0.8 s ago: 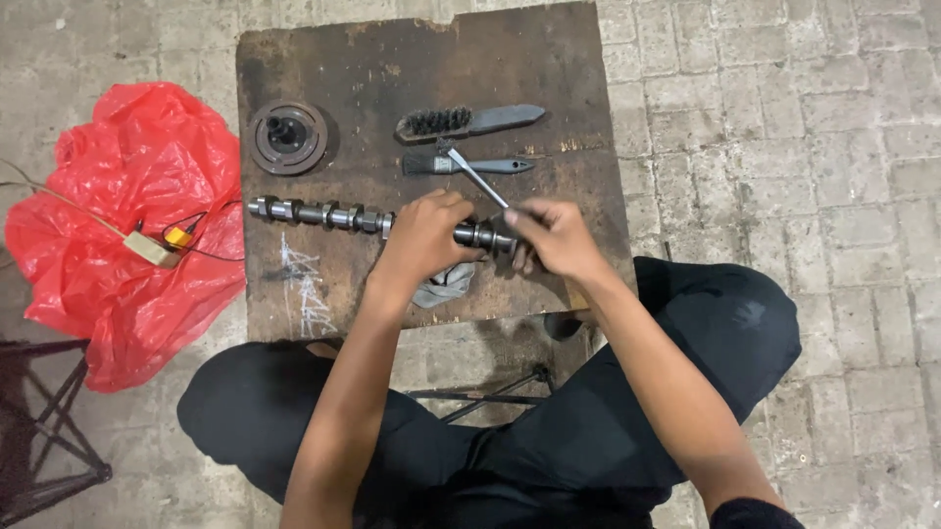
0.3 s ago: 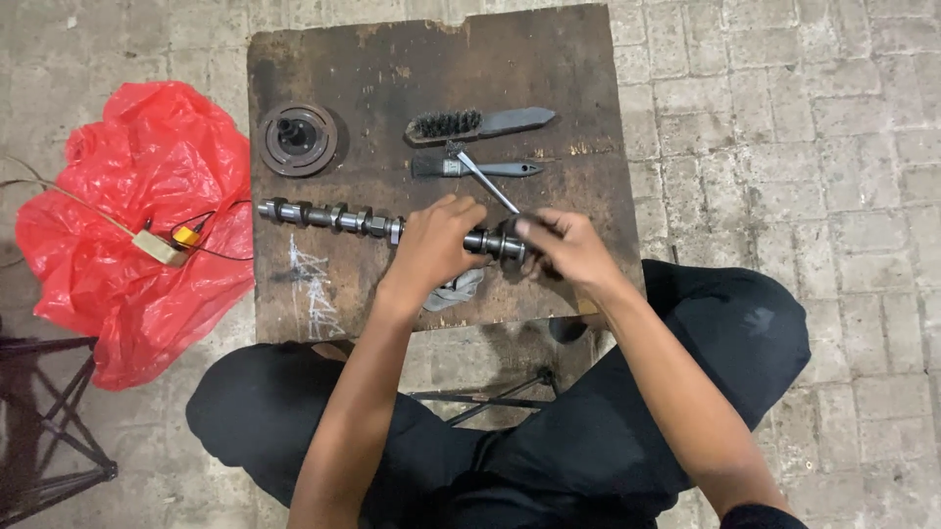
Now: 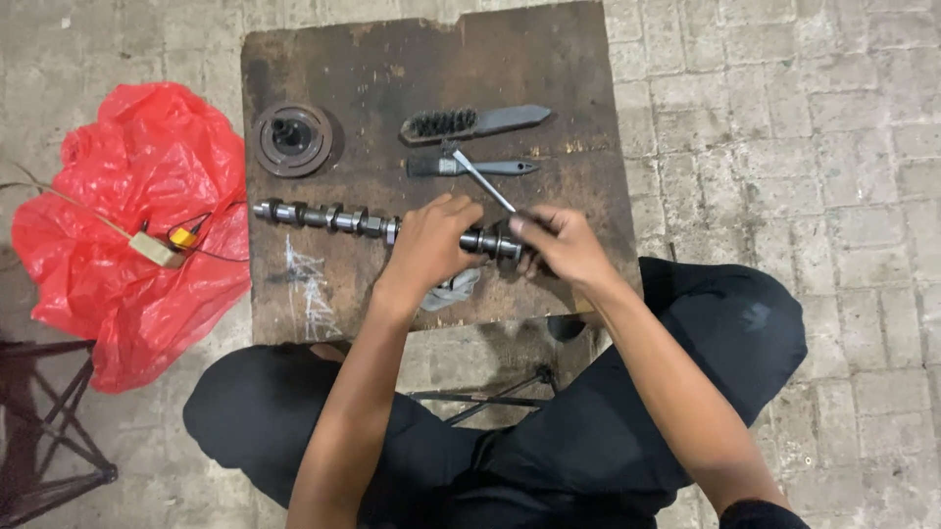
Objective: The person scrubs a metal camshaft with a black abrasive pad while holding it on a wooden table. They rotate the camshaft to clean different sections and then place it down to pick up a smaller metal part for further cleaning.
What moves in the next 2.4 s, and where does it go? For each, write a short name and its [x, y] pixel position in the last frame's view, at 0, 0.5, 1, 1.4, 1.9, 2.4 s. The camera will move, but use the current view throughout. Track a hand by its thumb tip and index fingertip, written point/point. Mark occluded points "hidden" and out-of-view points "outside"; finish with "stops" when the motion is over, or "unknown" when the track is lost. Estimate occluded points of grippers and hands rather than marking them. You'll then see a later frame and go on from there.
right hand: [515, 224]/[511, 230] [519, 219]/[517, 231] [511, 227]/[507, 232] [515, 232]/[511, 227] [516, 224]/[514, 232] [504, 252]/[502, 240]

